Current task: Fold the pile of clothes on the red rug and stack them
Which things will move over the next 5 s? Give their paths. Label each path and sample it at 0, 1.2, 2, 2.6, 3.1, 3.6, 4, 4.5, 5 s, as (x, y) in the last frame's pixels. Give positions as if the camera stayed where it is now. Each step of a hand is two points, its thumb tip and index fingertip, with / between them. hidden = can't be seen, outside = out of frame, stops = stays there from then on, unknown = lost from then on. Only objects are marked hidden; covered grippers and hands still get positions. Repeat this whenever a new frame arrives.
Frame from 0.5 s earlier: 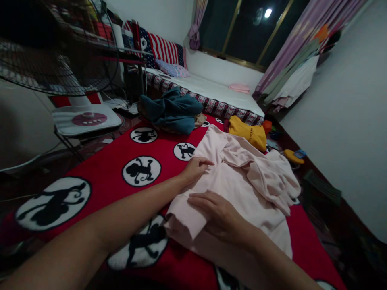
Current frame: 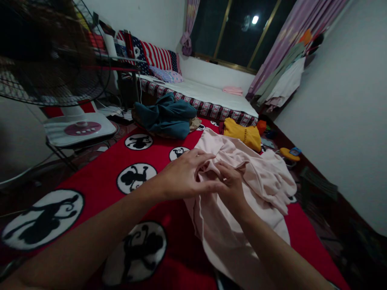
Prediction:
pale pink sweatshirt: (245, 193) (236, 192) (229, 198) (228, 194) (227, 185) (227, 181) (227, 184) (227, 189) (232, 194)
left hand: (222, 184)/(218, 158) (210, 242)/(211, 241) (195, 246)/(192, 228) (204, 195)/(191, 198) (211, 168)/(212, 159) (214, 168)/(212, 157) (206, 164)/(200, 153) (208, 166)/(207, 156) (209, 167)/(212, 160)
right hand: (209, 171)/(206, 175) (238, 183)/(227, 184) unknown

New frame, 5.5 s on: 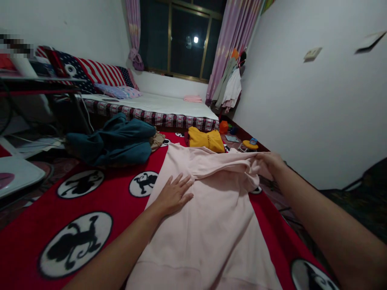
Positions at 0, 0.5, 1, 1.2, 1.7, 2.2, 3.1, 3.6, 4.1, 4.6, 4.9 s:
pale pink sweatshirt: (206, 205) (209, 188) (205, 192) (201, 207) (202, 210) (203, 203) (206, 195) (209, 197) (204, 194) (203, 192) (205, 191)
left hand: (192, 194)/(196, 181) (159, 167)/(165, 165) (173, 177)/(171, 169) (172, 180)/(173, 171) (167, 179)/(169, 176) (168, 179)/(170, 177) (183, 154)/(178, 150) (184, 149)/(182, 149) (176, 147)/(175, 147) (173, 155)/(169, 148) (190, 170)/(192, 165)
right hand: (257, 155)/(256, 157) (172, 217)/(157, 203) (178, 218)/(173, 215) (199, 188)/(193, 185) (213, 180)/(208, 176) (191, 244)/(172, 239) (180, 262)/(178, 259) unknown

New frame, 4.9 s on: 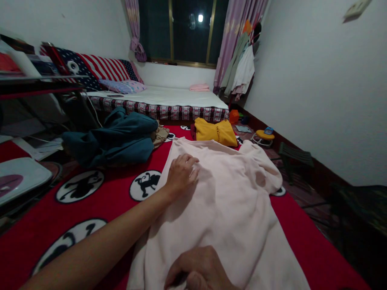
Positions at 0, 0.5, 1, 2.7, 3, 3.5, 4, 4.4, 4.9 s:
pale pink sweatshirt: (215, 197) (210, 207) (206, 211) (208, 221) (203, 209) (203, 193) (205, 190) (205, 209) (213, 213)
left hand: (196, 170)/(199, 164) (199, 180)/(201, 179) (194, 180)/(195, 179) (184, 234)/(172, 246) (186, 186)/(184, 172) (188, 187)/(184, 172) (189, 187)/(183, 172) (186, 186)/(182, 172) (185, 187)/(182, 172)
right hand: (193, 289)/outside (221, 185)/(217, 171) (196, 173)/(196, 170) (208, 192)/(196, 190) (192, 175)/(192, 165) (185, 138)/(178, 138) (183, 133)/(184, 128) (177, 160)/(177, 152) (233, 173)/(232, 177)

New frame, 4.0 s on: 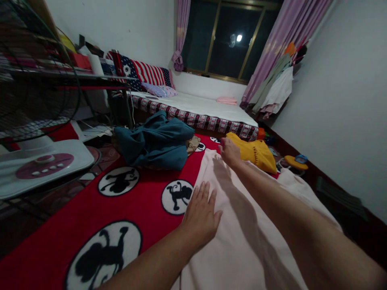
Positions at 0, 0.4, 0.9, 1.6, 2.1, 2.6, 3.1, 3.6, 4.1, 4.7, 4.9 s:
pale pink sweatshirt: (239, 217) (236, 241) (248, 250) (246, 243) outside outside outside outside (259, 288) (232, 252) (223, 230)
left hand: (223, 210)/(216, 189) (219, 207)/(215, 189) (217, 207)/(215, 189) (217, 206)/(215, 190) (223, 212)/(223, 210) (221, 207)/(231, 193) (270, 244)/(268, 242) (265, 247)/(281, 246) (239, 176)/(241, 174) (202, 183)/(203, 185) (202, 184)/(204, 185)
right hand: (219, 146)/(220, 140) (209, 173)/(208, 164) (282, 209)/(276, 212) (371, 214)/(360, 214) (298, 204)/(289, 193) outside outside outside outside outside/(283, 283) (278, 206)/(273, 201)

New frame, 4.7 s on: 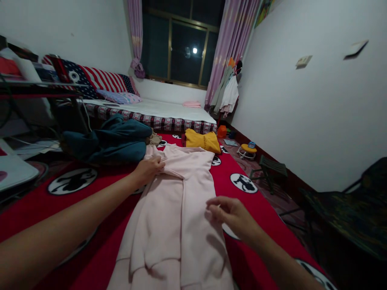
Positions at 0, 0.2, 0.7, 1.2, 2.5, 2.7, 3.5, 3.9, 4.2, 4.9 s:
pale pink sweatshirt: (178, 205) (179, 199) (181, 197) (183, 197) (181, 200) stops
left hand: (159, 168)/(161, 170) (159, 169)/(161, 170) (157, 172)/(165, 166) (175, 155)/(179, 154) (184, 176)/(184, 179) unknown
right hand: (208, 207)/(205, 207) (212, 170)/(211, 169) (198, 161)/(197, 153) (199, 157)/(200, 154) (197, 156)/(195, 156) (198, 157)/(196, 153) (198, 157)/(196, 154) (198, 157)/(196, 154) (197, 155)/(195, 154) (196, 158)/(200, 154)

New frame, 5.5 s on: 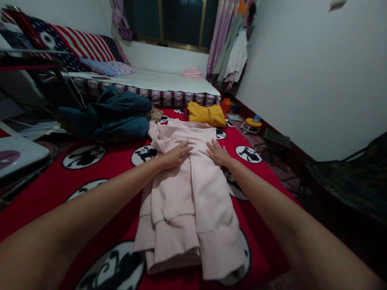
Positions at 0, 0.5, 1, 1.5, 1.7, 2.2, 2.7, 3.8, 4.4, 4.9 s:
pale pink sweatshirt: (187, 185) (189, 182) (188, 177) (189, 177) (187, 184) (187, 180) (186, 180) (181, 175) (185, 176) (188, 175)
left hand: (185, 156)/(193, 148) (195, 195)/(203, 194) (194, 204)/(200, 213) (191, 193)/(188, 200) (219, 177)/(224, 176) (222, 174)/(216, 176) (212, 173)/(211, 159) unknown
right hand: (206, 150)/(207, 143) (208, 164)/(198, 158) (188, 150)/(192, 146) (199, 155)/(197, 150) (231, 181)/(228, 180) (237, 239)/(235, 241) (241, 243)/(235, 248) (182, 153)/(185, 143) (217, 136)/(209, 133) (200, 141)/(202, 150)

